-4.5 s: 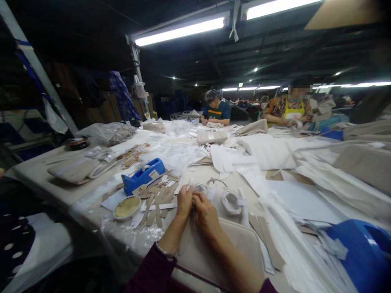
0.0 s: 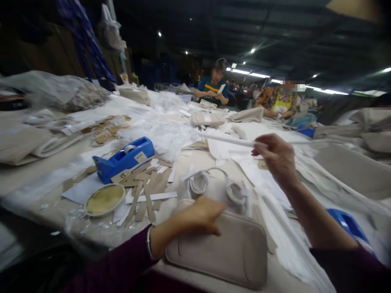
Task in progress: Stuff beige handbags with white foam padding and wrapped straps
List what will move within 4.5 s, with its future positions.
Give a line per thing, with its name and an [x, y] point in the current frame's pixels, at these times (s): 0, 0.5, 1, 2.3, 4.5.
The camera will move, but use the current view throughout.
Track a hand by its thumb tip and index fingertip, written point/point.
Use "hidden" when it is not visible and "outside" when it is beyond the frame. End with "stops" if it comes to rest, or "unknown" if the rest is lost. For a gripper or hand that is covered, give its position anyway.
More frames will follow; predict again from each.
white foam padding stick: [231, 140] [298, 237] [288, 236] hidden hidden
left hand: [221, 238]/[220, 216] [226, 241]/[228, 224] [226, 242]/[230, 222] [225, 230]/[223, 222] [225, 181]/[222, 181]
right hand: [255, 146]/[254, 140] [344, 271]/[333, 259] [328, 265]/[318, 253] [268, 234]/[256, 216] [281, 211]/[285, 213]

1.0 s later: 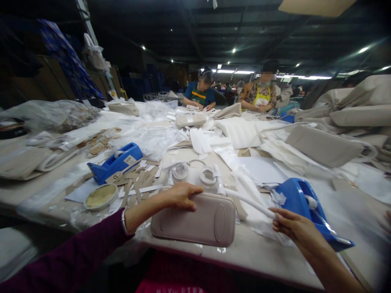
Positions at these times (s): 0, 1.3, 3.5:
left hand: [195, 211]/[201, 198] [195, 204]/[195, 199] [203, 170]/[203, 171]
right hand: [275, 217]/[274, 212] [228, 201]/[222, 191] [253, 188]/[256, 189]

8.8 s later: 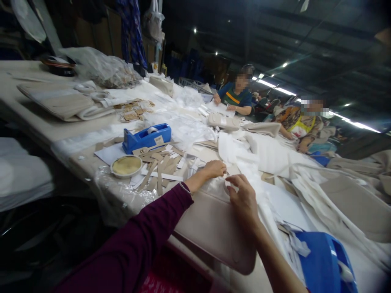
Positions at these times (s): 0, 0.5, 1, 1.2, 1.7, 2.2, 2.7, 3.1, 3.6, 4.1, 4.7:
thin white wrapping strip: [220, 183] [217, 182] [215, 189] [212, 196] [211, 206] [206, 229] [205, 229] [200, 234] [198, 237] [201, 228] [205, 224]
left hand: [225, 171]/[224, 175] [225, 171]/[224, 174] [224, 175]/[223, 178] [224, 176]/[223, 178] [233, 170]/[230, 171] [204, 219]/[217, 220] [202, 227]/[217, 220] [202, 229]/[215, 220] [201, 237]/[215, 221] [196, 229]/[206, 227] [197, 237]/[212, 220]
right hand: [230, 187]/[225, 184] [215, 191]/[214, 193] [214, 207]/[208, 213] [204, 226]/[199, 228] [201, 244]/[195, 239] [216, 277]/[210, 254] outside outside outside [212, 213]/[208, 218] [215, 207]/[212, 209]

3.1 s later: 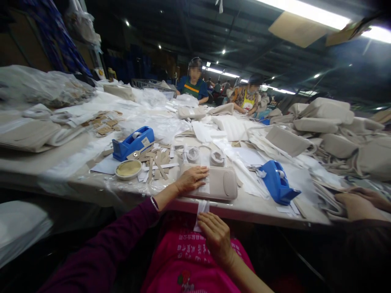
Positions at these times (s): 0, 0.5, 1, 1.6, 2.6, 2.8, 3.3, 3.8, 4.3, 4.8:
piece of clear tape: hidden hidden hidden hidden hidden hidden [303, 194] [266, 181] [203, 168] [200, 168]
right hand: [206, 224]/[198, 226] [207, 226]/[194, 226] [207, 170]/[206, 175] [208, 169]/[207, 171] [308, 177]/[302, 180] [297, 179]/[293, 178] [305, 195]/[301, 197] [273, 186]/[272, 193] [207, 167]/[208, 170] [203, 167]/[203, 169]

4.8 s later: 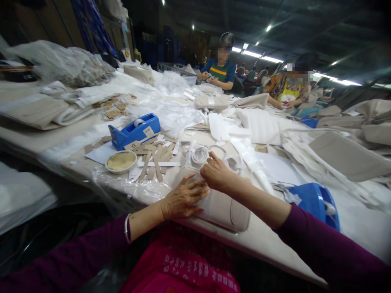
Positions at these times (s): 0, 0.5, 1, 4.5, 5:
thin white wrapping strip: [206, 198] [209, 191] [209, 196] [197, 203] [197, 203]
brown hang tag with string: hidden hidden hidden [157, 113] [238, 159]
left hand: [204, 210]/[211, 196] [203, 210]/[212, 194] [203, 210]/[214, 193] [155, 86]/[149, 85] [231, 142]/[226, 139]
right hand: [206, 177]/[206, 178] [216, 162]/[216, 156] [213, 186]/[208, 174] [213, 151]/[214, 140] [253, 164]/[245, 164]

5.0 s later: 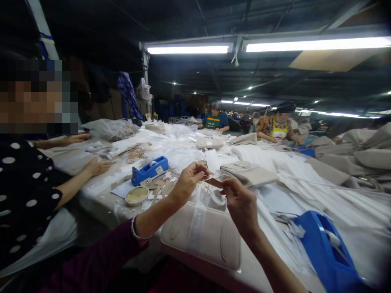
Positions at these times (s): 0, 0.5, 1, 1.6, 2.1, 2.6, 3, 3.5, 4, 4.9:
brown hang tag with string: [215, 183] [220, 186] [227, 217] [224, 201] hidden hidden hidden hidden hidden hidden
left hand: [208, 173]/[206, 171] [223, 183]/[217, 188] [260, 200]/[256, 208] [234, 202]/[227, 198] unknown
right hand: [226, 187]/[222, 188] [249, 201]/[246, 204] [231, 236]/[227, 204] [232, 204]/[233, 207] [224, 169]/[225, 172] unknown

